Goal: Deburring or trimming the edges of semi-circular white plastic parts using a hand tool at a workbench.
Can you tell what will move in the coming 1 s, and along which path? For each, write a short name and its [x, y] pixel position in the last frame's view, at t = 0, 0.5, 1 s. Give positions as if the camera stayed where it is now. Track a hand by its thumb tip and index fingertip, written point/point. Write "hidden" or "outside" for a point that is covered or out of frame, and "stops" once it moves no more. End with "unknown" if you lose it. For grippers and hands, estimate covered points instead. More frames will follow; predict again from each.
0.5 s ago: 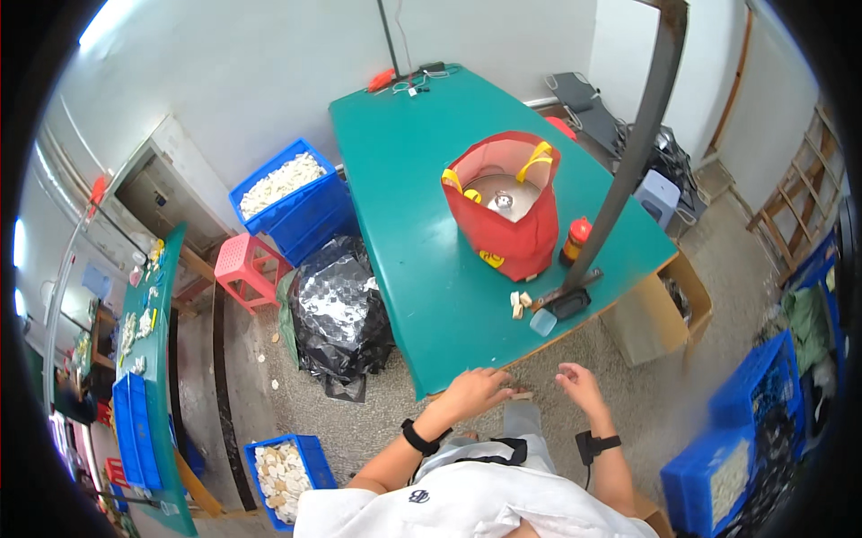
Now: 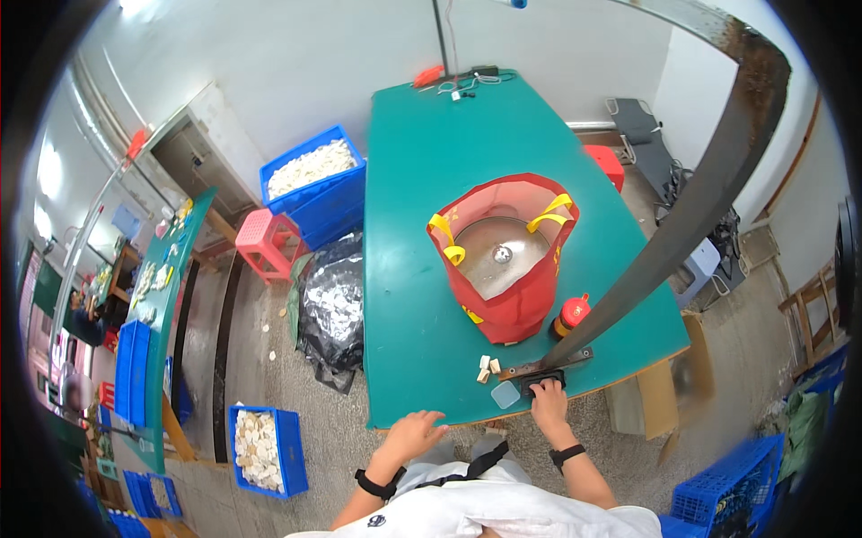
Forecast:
small black case: [544, 381] [538, 390] [531, 475]
left hand: [447, 430]/[442, 416] [431, 420]/[430, 407] [507, 491]/[527, 464]
right hand: [534, 402]/[533, 387] [538, 404]/[540, 394] [529, 487]/[536, 472]

